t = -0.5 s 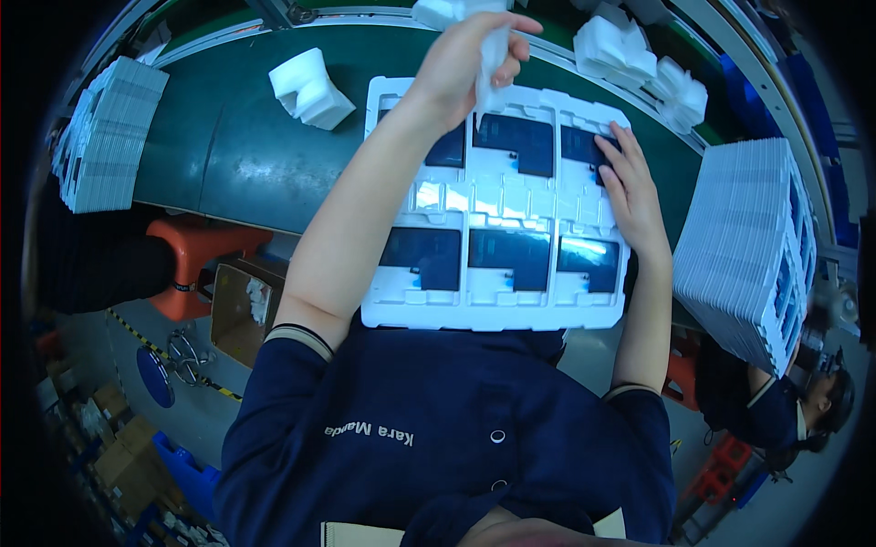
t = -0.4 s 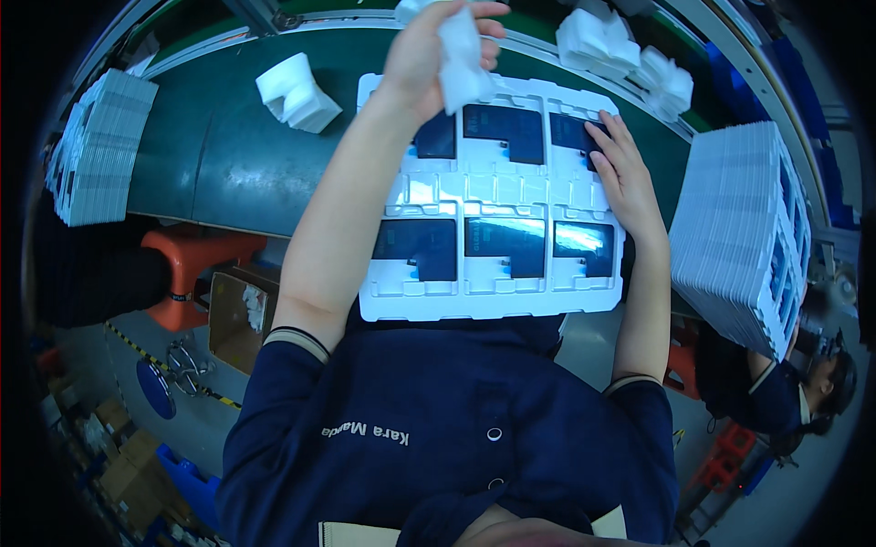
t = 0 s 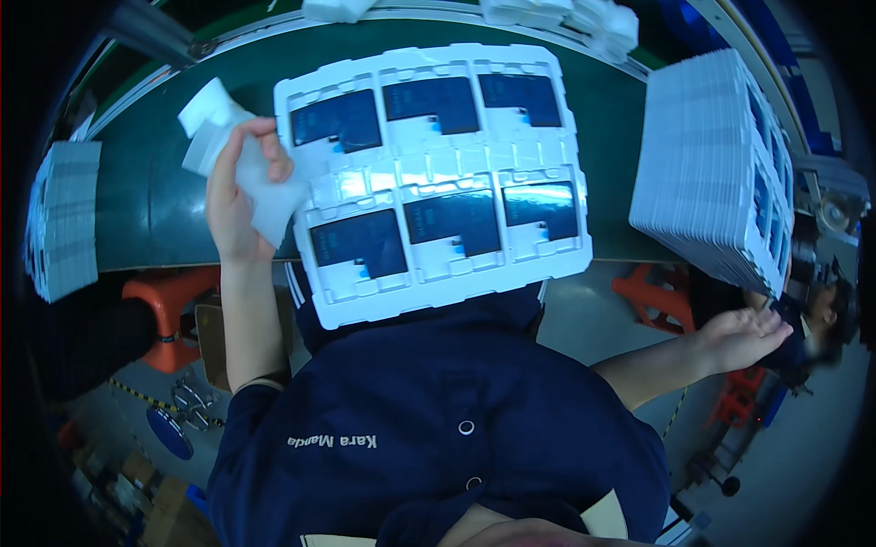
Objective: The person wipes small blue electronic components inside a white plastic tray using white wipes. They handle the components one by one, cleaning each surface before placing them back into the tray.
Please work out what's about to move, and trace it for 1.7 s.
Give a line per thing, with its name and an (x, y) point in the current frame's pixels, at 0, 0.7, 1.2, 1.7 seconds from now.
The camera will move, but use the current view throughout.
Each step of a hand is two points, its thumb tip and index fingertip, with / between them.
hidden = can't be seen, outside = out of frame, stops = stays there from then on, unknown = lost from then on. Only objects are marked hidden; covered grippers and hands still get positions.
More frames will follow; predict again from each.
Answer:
bunch of thin white wipes: (257, 181) (286, 185) (290, 177) (294, 176)
left hand: (235, 136)/(271, 125) (261, 142)/(292, 134) (268, 144)/(300, 136) (279, 138)/(305, 137)
right hand: (783, 333)/(782, 312) (798, 336)/(784, 311) (777, 299)/(771, 277) (802, 272)/(799, 273)

